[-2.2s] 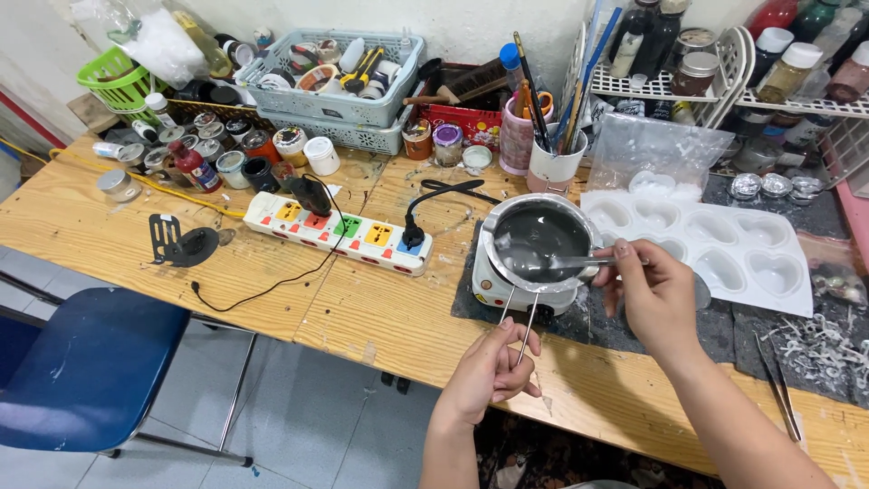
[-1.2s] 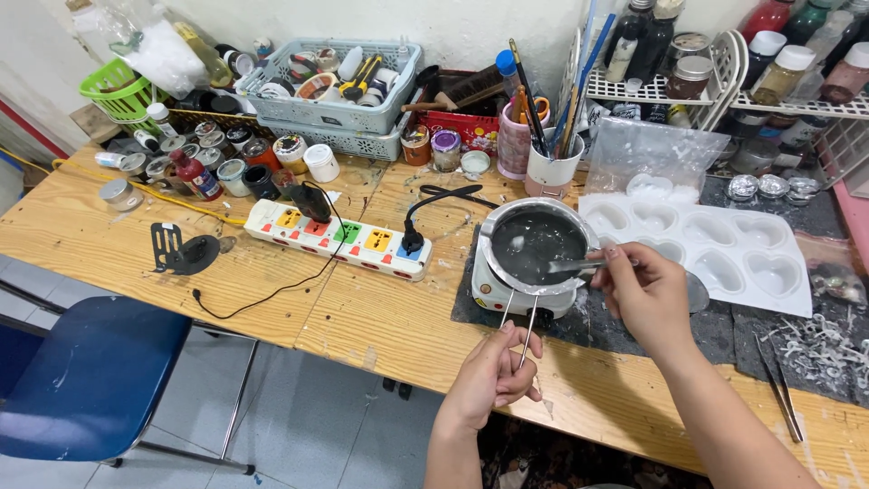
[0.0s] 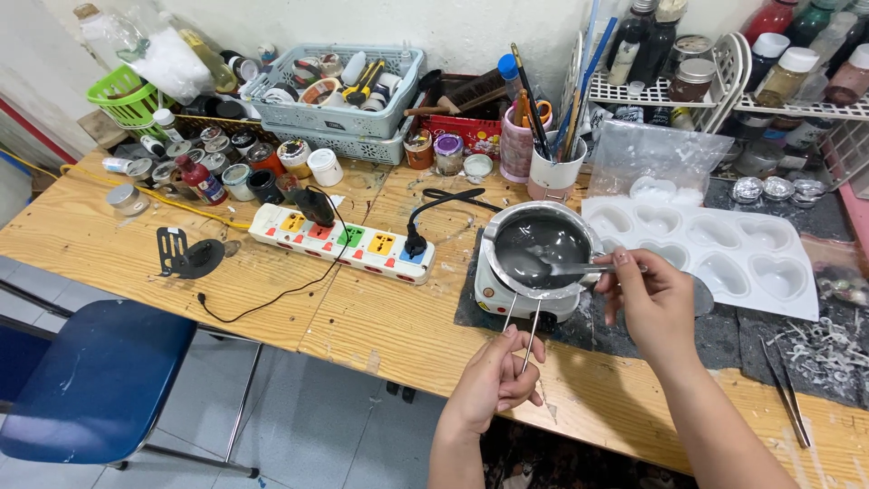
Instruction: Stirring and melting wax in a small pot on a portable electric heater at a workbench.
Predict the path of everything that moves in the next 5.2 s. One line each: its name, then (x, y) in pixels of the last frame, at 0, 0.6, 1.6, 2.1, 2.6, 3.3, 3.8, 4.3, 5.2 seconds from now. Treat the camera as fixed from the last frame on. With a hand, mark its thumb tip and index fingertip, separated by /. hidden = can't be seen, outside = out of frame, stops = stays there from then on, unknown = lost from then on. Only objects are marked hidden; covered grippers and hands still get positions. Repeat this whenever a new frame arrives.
metal spoon: (577, 269) (587, 243) (587, 245) (576, 269) (598, 259) (579, 275) (590, 266) (589, 274) (591, 254)
right hand: (617, 256)/(595, 263) (609, 261)/(603, 252) (609, 258)/(599, 245) (628, 261)/(603, 261) (647, 259)/(626, 256) (626, 263)/(602, 269) (649, 258)/(624, 261) (615, 270)/(602, 269) (615, 272)/(605, 260)

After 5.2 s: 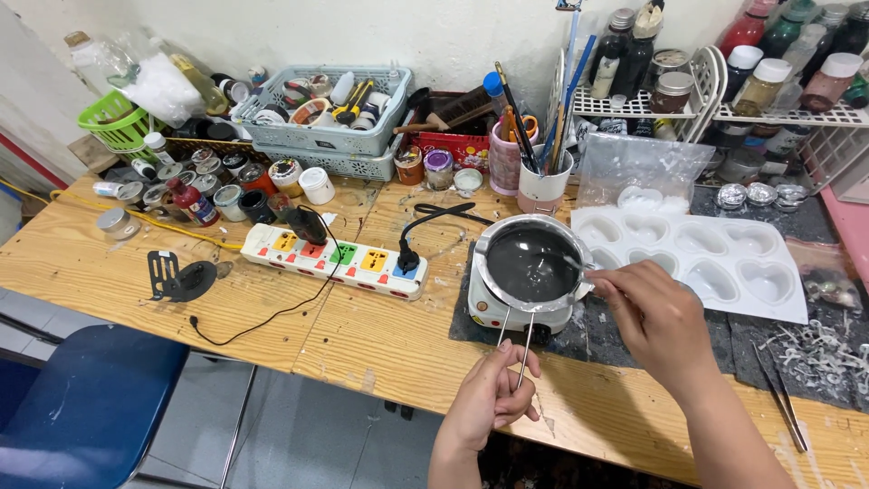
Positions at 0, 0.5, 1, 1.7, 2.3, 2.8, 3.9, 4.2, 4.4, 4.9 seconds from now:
metal spoon: (577, 266) (571, 285) (582, 273) (572, 285) (580, 268) (574, 282) (537, 289) (571, 281) (565, 274) (569, 288)
right hand: (601, 283)/(592, 271) (621, 275)/(597, 278) (638, 272)/(616, 272) (618, 275)/(595, 278) (602, 285)/(592, 273) (617, 278)/(596, 276) (559, 321)/(552, 300) (584, 314)/(584, 297) (579, 303)/(580, 286) (592, 322)/(585, 305)

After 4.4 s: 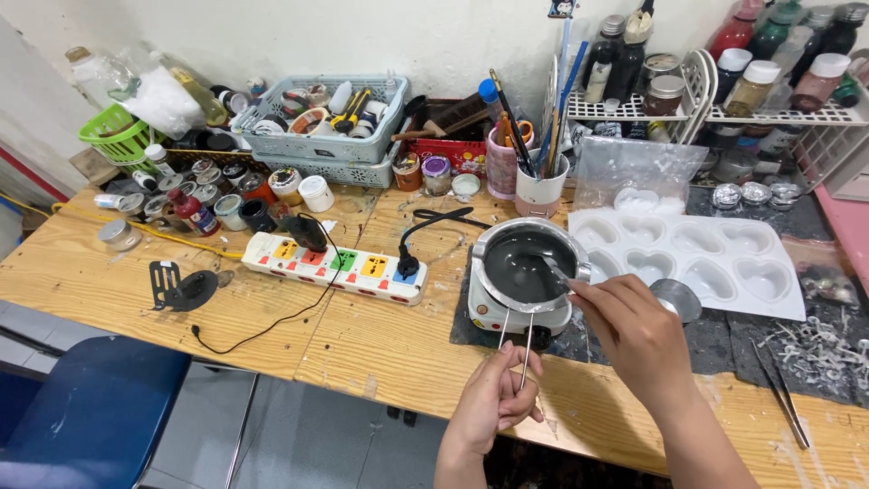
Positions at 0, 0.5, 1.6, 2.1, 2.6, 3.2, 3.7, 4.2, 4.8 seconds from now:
metal spoon: (559, 274) (564, 289) (563, 296) (548, 294) (543, 290) (543, 288) (550, 282) (562, 274) (559, 275)
right hand: (574, 304)/(574, 286) (588, 322)/(580, 305) (597, 321)/(585, 303) (586, 323)/(574, 305) (580, 320)/(569, 300) (579, 321)/(568, 300) (581, 318)/(571, 296) (586, 308)/(581, 292) (583, 309)/(577, 291)

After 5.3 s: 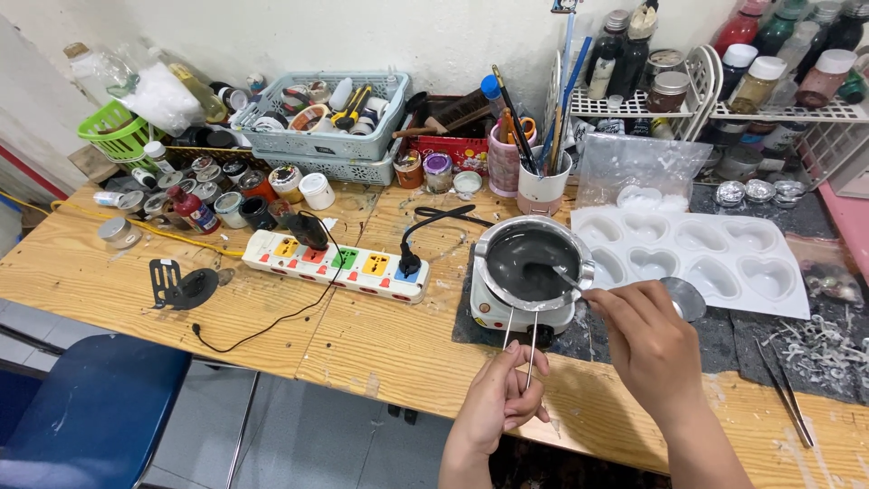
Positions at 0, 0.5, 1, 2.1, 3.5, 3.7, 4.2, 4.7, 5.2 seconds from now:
metal spoon: (568, 278) (570, 291) (544, 267) (580, 266) (509, 249) (523, 250) (562, 227) (582, 236) (544, 282)
left hand: (509, 342)/(542, 373) (509, 342)/(544, 373) (510, 343)/(544, 373) (509, 344)/(545, 373) (499, 336)/(557, 354) (498, 335)/(556, 353) (498, 337)/(536, 365) (500, 338)/(539, 365) (502, 339)/(545, 366)
right hand: (597, 307)/(591, 292) (600, 305)/(594, 294) (571, 288)/(563, 273) (597, 274)/(598, 264) (532, 243)/(510, 238) (553, 241)/(531, 237) (589, 219)/(573, 211) (605, 239)/(599, 225) (557, 286)/(561, 277)

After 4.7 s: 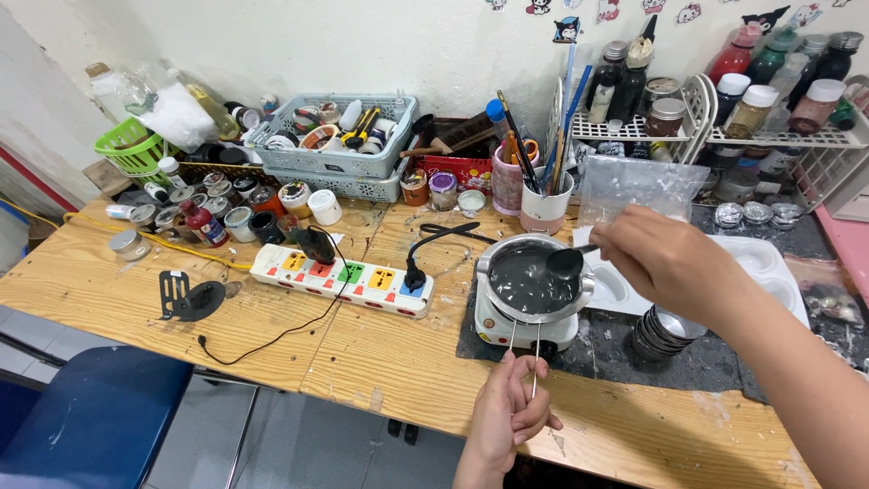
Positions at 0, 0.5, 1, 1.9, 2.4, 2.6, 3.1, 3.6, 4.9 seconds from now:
metal spoon: (584, 250) (547, 293) (569, 252) (526, 274) (557, 291) (560, 276) (576, 282) (561, 293) (545, 304)
right hand: (605, 253)/(599, 240) (559, 298)/(564, 288) (587, 240)/(586, 235) (530, 255)/(510, 251) (551, 288)/(551, 275) (574, 274)/(571, 262) (584, 280)/(591, 271) (563, 267)/(571, 273) (574, 314)/(549, 303)

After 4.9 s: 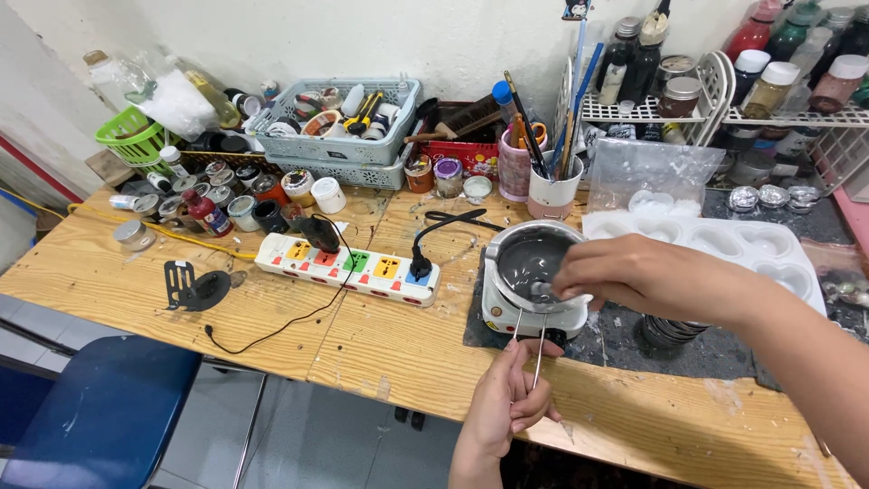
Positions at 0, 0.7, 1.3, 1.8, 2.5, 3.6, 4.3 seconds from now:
metal spoon: (550, 289) (583, 284) (553, 224) (594, 247) (588, 257) (507, 225) (519, 225)
right hand: (579, 300)/(553, 288) (637, 291)/(605, 269) (593, 219)/(562, 211) (623, 231)/(613, 225) (604, 241)/(603, 240) (498, 209)/(494, 200) (505, 203)/(510, 197)

